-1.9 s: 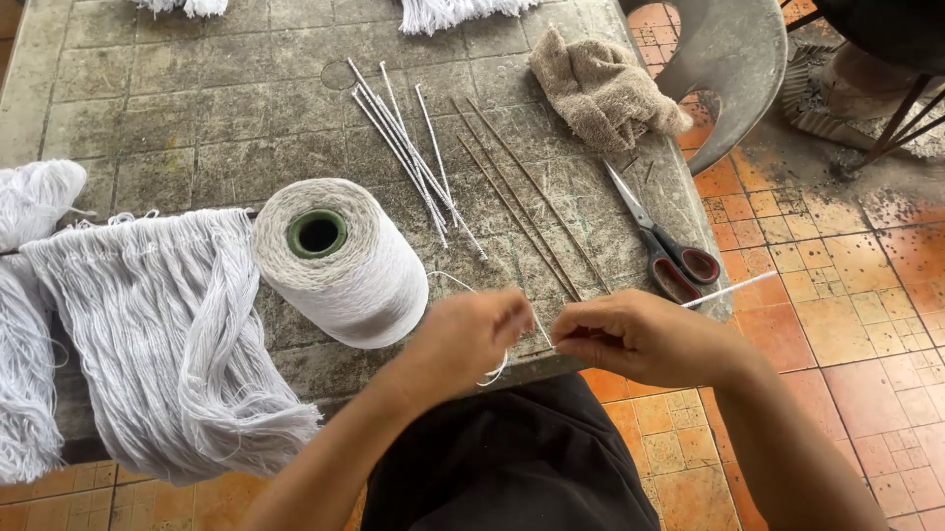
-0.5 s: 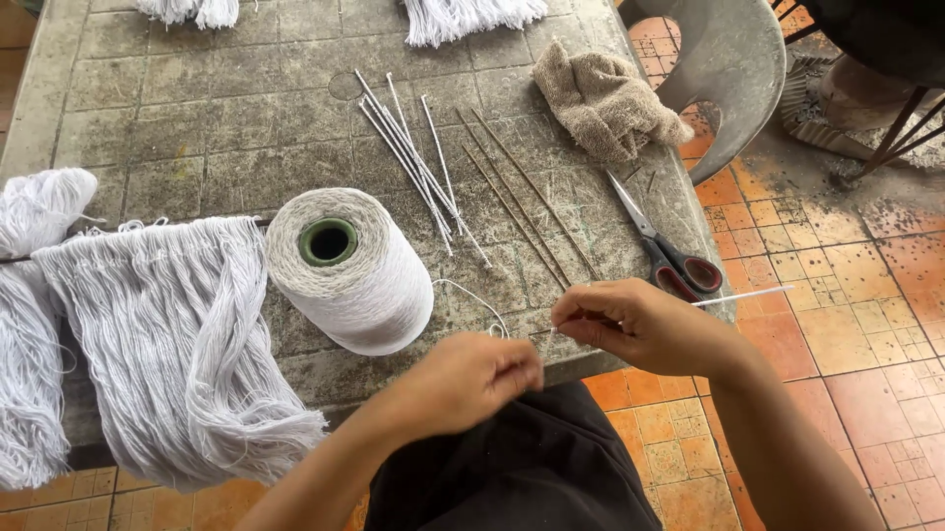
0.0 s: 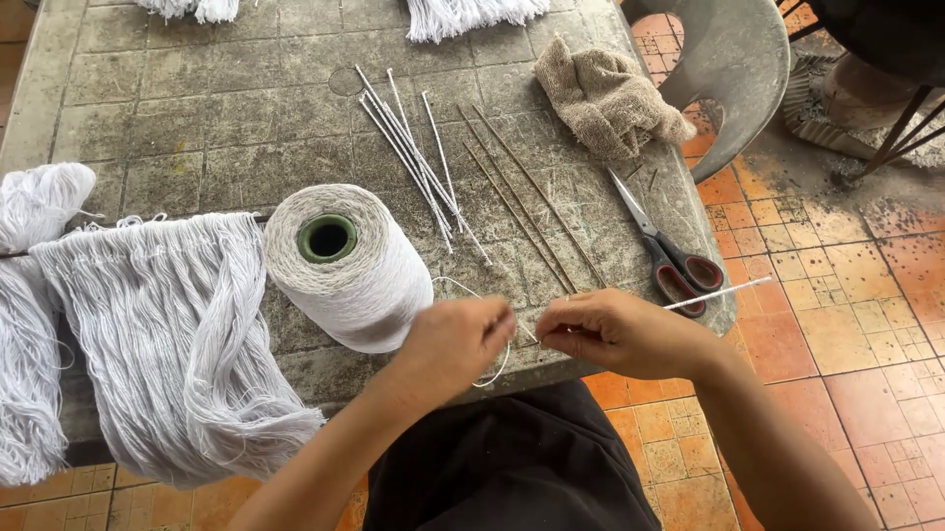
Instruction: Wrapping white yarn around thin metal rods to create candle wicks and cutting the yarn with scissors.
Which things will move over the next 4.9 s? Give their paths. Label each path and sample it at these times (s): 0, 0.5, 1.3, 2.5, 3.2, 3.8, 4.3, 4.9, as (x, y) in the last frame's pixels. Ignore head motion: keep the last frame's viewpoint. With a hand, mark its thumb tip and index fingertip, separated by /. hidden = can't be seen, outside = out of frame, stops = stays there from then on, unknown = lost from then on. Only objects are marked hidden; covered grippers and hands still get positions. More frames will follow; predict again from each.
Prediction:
white yarn-wrapped rod: (664, 308) (676, 307) (674, 315) (663, 316) (681, 318) (685, 310) (692, 310) (693, 312)
strand of white yarn: (505, 354) (542, 345) (536, 372) (473, 381) (504, 310) (518, 320) (496, 314) (483, 362)
left hand: (521, 326)/(512, 336) (532, 345)/(528, 363) (524, 379)/(521, 402) (522, 315)/(517, 319) (486, 325)/(487, 329) (504, 338)/(511, 337) (478, 315)/(489, 310) (513, 315)/(528, 330)
right hand: (553, 335)/(538, 346) (557, 337)/(549, 348) (552, 351)/(533, 356) (528, 334)/(543, 348) (542, 304)/(537, 297) (544, 305)/(540, 293) (555, 299)/(533, 287) (550, 319)/(527, 309)

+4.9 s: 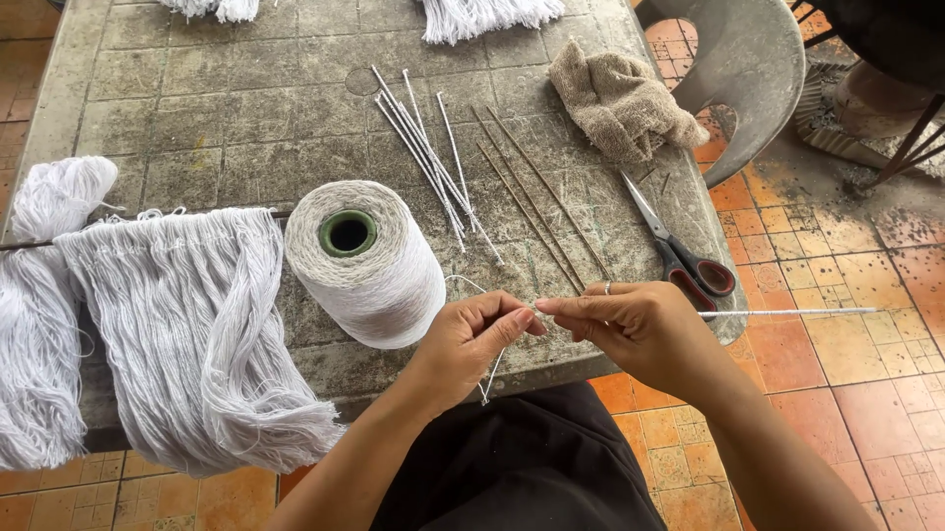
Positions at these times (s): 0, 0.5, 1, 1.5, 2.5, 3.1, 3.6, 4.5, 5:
white yarn-wrapped rod: (709, 313) (696, 311) (685, 314) (673, 308) (541, 316) (630, 340) (609, 335) (531, 298) (517, 294)
strand of white yarn: (498, 358) (490, 370) (498, 348) (487, 384) (480, 299) (490, 325) (489, 319) (442, 284) (444, 283)
left hand: (529, 312)/(542, 327) (518, 331)/(534, 344) (519, 309)/(534, 327) (525, 307)/(525, 326) (520, 325)/(525, 325) (509, 307)/(510, 307) (509, 313)/(511, 314) (490, 309)/(508, 331) (499, 306)/(511, 321)
right hand: (565, 318)/(542, 307) (560, 321)/(542, 310) (563, 330)/(551, 339) (556, 334)/(539, 336) (537, 321)/(537, 313) (533, 311)/(531, 300) (534, 317)/(529, 318) (535, 299)/(524, 306) (519, 297)/(517, 301)

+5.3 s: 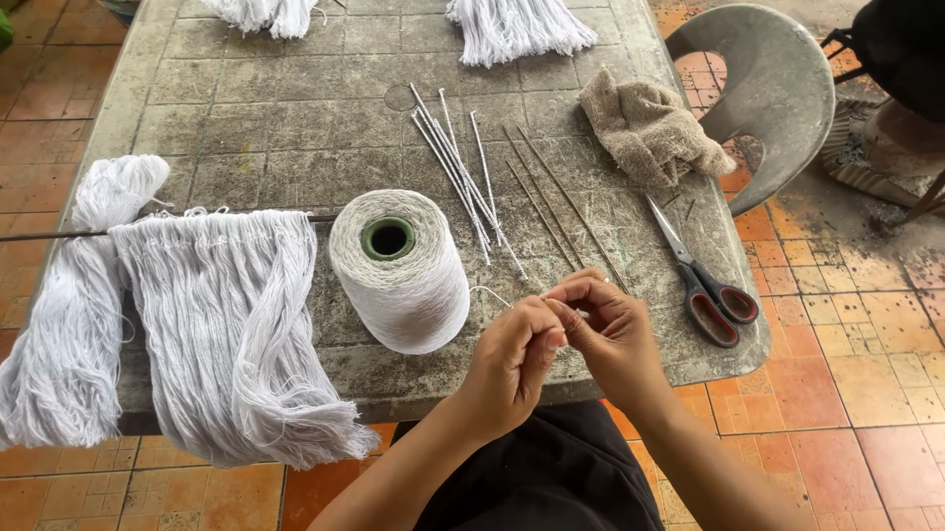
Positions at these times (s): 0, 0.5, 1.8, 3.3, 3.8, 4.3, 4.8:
white yarn-wrapped rod: (554, 305) (566, 303) (786, 317) (761, 303) (806, 376) (808, 397) (717, 380)
scissors with red and black handles: (692, 270) (692, 270) (685, 273) (683, 323) (689, 327) (649, 314) (682, 289)
strand of white yarn: (493, 294) (506, 406) (629, 360) (581, 350) (562, 347) stops
left hand: (553, 335)/(558, 348) (555, 305)/(562, 323) (659, 323)/(650, 246) (699, 378)/(697, 374) (641, 390)/(651, 305) (664, 363)/(651, 357) (670, 325)/(658, 311)
right hand: (546, 303)/(542, 304) (573, 306)/(571, 313) (780, 330)/(777, 322) (752, 307)/(752, 312) (730, 319)/(735, 326) (714, 316)/(714, 315) (741, 274)/(739, 275)

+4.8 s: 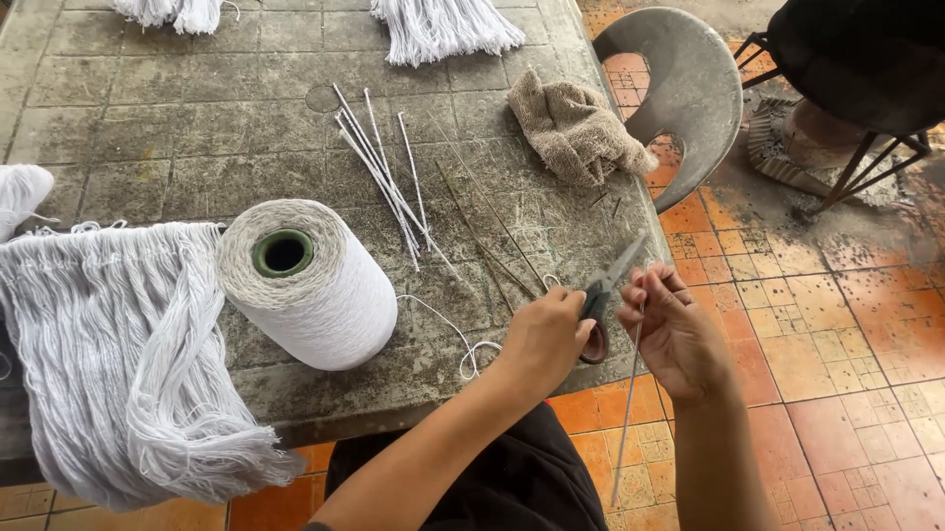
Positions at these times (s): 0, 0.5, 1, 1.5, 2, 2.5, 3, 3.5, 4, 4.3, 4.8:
white yarn-wrapped rod: (632, 381) (481, 211) (383, 207) stops
scissors with red and black handles: (602, 289) (580, 305) (580, 305) (584, 294) (604, 278) stops
strand of white yarn: (472, 355) (472, 355) (472, 355) (512, 352) (388, 340) (501, 354) (459, 380) (565, 404) (440, 438) (478, 430) (380, 352)
left hand: (594, 325)/(583, 312) (469, 323)/(481, 336) (441, 256)/(417, 220) (510, 366)/(503, 359) (483, 392)/(475, 393) (245, 417)/(262, 404) (514, 467)/(544, 465) (65, 281)/(97, 279) outside (446, 426)/(452, 332) (256, 389)/(282, 365)
right hand: (654, 274)/(652, 274) (602, 212)/(606, 204) (568, 288)/(565, 279) (544, 358)/(555, 300) (562, 354)/(551, 321) (791, 294)/(787, 302) (611, 424)/(604, 451) (746, 413)/(792, 431) (603, 360)/(601, 373) (533, 378)/(535, 395) (536, 311)/(536, 346)

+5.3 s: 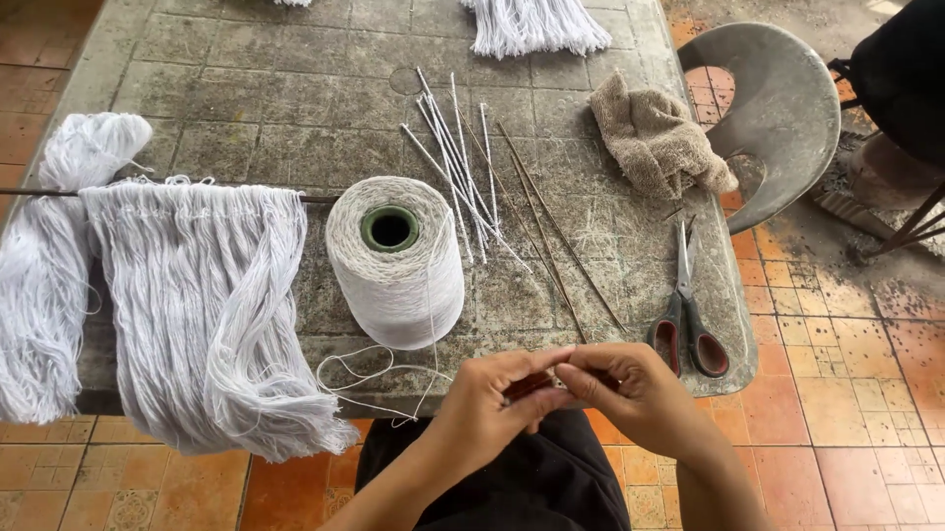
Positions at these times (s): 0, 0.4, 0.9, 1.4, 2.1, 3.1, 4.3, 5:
thin bare metal rod: hidden hidden hidden (530, 220) (684, 237) (576, 350) (731, 371) (726, 362)
thin bare metal rod: (560, 226) (560, 226) (548, 204) (566, 184) stops
strand of white yarn: (399, 381) (398, 363) stops
left hand: (564, 405)/(573, 352) (533, 364)/(532, 365) (519, 340)/(520, 348) (515, 332)/(520, 338) (541, 348)/(536, 357) (573, 354)/(568, 344) (557, 357)/(558, 355) (563, 365)/(558, 362)
right hand: (557, 377)/(587, 405) (562, 323)/(570, 342) (597, 274)/(599, 286) (563, 294)/(572, 296) (654, 296)/(662, 262) (571, 365)/(577, 338) (600, 371)/(595, 359) (594, 369)/(587, 358)

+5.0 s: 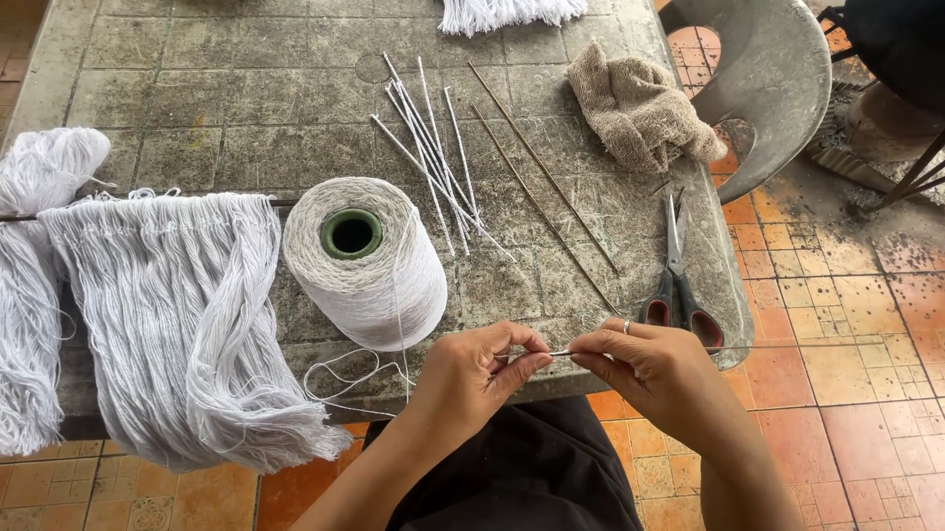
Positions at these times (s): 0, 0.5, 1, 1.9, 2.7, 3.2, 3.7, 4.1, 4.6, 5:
thin bare metal rod: (716, 348) (687, 342) (687, 340) (690, 342) (701, 343) (706, 331) (717, 335) (705, 330) (713, 334) (712, 344)
strand of white yarn: (376, 370) (363, 374) (359, 379) (358, 379) (363, 382) (341, 386) (359, 381) (361, 387) (362, 391) (374, 399)
left hand: (547, 362)/(542, 358) (532, 350)/(526, 357) (529, 346)/(528, 349) (528, 345)/(526, 350) (527, 333)/(534, 337) (536, 341)/(534, 358) (540, 342)/(539, 362) (555, 375)/(547, 384) (555, 384)/(548, 400) (558, 392)/(550, 408)
right hand: (581, 362)/(574, 351) (553, 354)/(532, 343) (554, 352)/(536, 339) (555, 352)/(536, 339) (563, 345)/(549, 328) (559, 341)/(544, 328) (579, 336)/(553, 333) (564, 340)/(548, 337) (577, 357)/(567, 356) (584, 369)/(567, 362)

